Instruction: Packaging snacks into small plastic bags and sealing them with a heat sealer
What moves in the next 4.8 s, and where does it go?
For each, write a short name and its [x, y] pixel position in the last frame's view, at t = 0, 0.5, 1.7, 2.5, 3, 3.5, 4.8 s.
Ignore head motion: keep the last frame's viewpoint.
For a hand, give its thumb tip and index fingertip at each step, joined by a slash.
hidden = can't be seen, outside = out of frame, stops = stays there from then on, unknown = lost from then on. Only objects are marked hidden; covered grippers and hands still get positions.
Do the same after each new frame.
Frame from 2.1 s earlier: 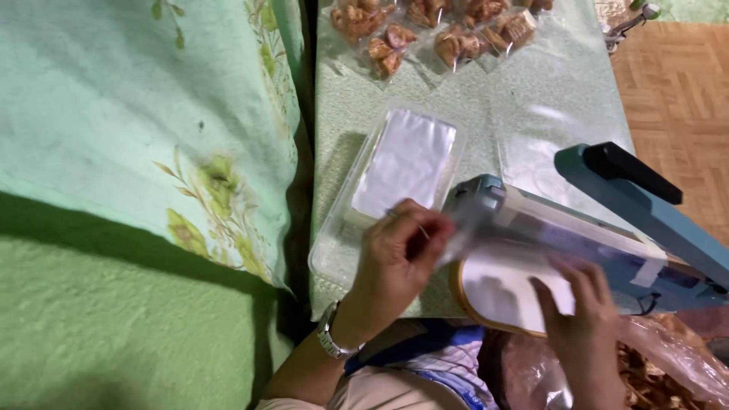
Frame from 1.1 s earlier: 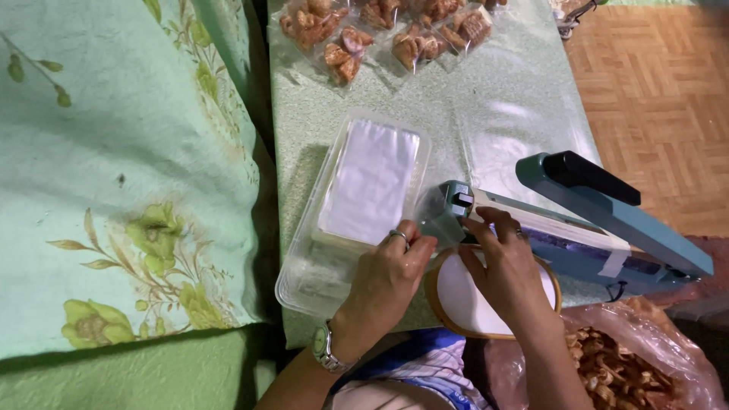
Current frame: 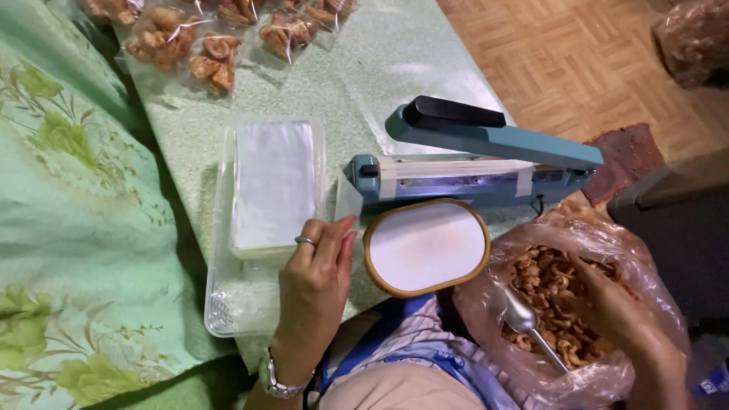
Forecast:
small clear plastic bag: [347, 199] [374, 218] [551, 314] hidden hidden hidden hidden
left hand: [351, 241]/[352, 218] [386, 263]/[390, 247] [547, 350]/[551, 347] [585, 383]/[594, 360] [594, 400]/[619, 365] outside [537, 376]/[540, 377]
right hand: [564, 303]/[564, 255] [474, 310]/[457, 258] outside/[630, 337] [619, 324]/[619, 302] outside/[706, 353] outside/[689, 373] unknown

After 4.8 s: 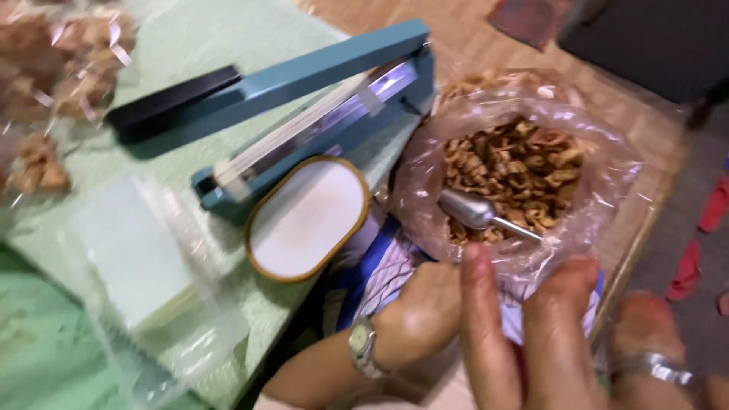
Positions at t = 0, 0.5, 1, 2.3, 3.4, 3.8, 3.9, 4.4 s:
small clear plastic bag: hidden hidden hidden [448, 166] [463, 165] [470, 163] [472, 162] [478, 161]
metal scoop: [473, 211] [473, 211] [473, 211] [516, 183] [511, 208] [499, 229] [508, 224] [518, 211]
left hand: [463, 298]/[467, 298] [471, 281]/[482, 280] [449, 253]/[468, 236] [460, 186]/[462, 184] [472, 183]/[473, 180] [470, 185]/[474, 179] [470, 184]/[475, 178] [476, 177]/[480, 171]

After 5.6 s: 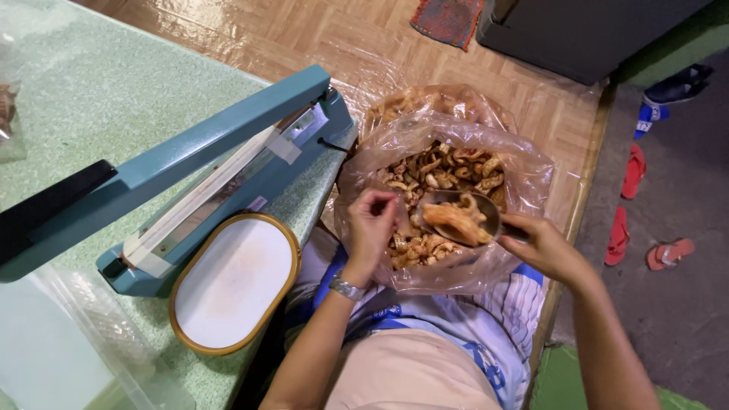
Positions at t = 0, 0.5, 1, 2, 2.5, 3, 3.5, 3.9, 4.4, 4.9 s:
small clear plastic bag: [401, 214] [413, 207] [427, 219] [406, 207] [411, 205] [429, 224] [423, 214] [424, 215] [407, 217] [406, 218]
metal scoop: [465, 218] [463, 218] [459, 217] [432, 223] [436, 223] stops
left hand: [399, 201]/[398, 198] [425, 210]/[427, 202] [426, 212]/[426, 208] [404, 203]/[404, 198] [433, 243]/[400, 165] [426, 254]/[426, 202] [408, 217]/[424, 188] [400, 224]/[417, 190] [421, 253]/[407, 197] [379, 244]/[400, 179]
right hand: [499, 244]/[489, 224] [508, 241]/[499, 221] [501, 223]/[494, 220] [460, 234]/[459, 215] [440, 222]/[435, 218] [462, 221]/[455, 232] [431, 235]/[429, 206] [435, 230]/[430, 218] [489, 199]/[498, 175] [411, 267]/[432, 180]

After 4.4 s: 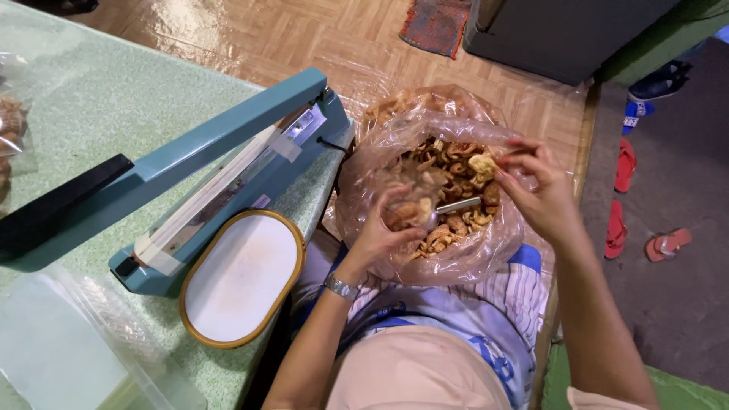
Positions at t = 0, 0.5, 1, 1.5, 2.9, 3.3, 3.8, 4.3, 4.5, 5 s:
small clear plastic bag: [412, 203] [412, 201] [404, 189] [417, 186] [181, 288] [181, 301] [201, 327] [200, 259] [207, 252] [194, 267]
left hand: [428, 236]/[411, 185] [387, 222]/[404, 165] [430, 228]/[399, 176] [429, 237]/[409, 177] [147, 318]/[129, 267] [144, 291]/[143, 284] [147, 337]/[141, 346] [141, 244]/[122, 246] [151, 239]/[137, 245] [131, 252]/[121, 244]
right hand: [491, 180]/[497, 157] [419, 250]/[435, 164] [414, 242]/[431, 167] [466, 154]/[452, 156] [219, 248]/[183, 244] [183, 270]/[174, 262] [241, 271]/[240, 270] [181, 217]/[187, 218] [186, 210]/[192, 209] [202, 221]/[199, 218]

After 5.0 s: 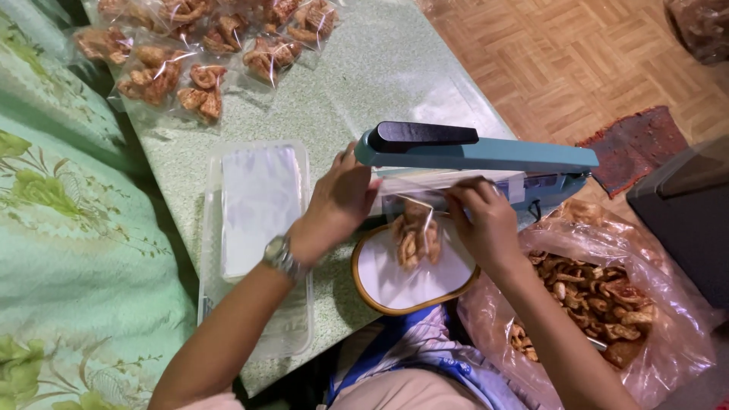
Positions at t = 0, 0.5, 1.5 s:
small clear plastic bag: [416, 228] [480, 261] [620, 320]
left hand: [388, 183]/[378, 169] [467, 307]/[462, 246] [575, 339]/[600, 300]
right hand: [448, 199]/[449, 195] [548, 276]/[563, 249] [654, 341]/[649, 317]

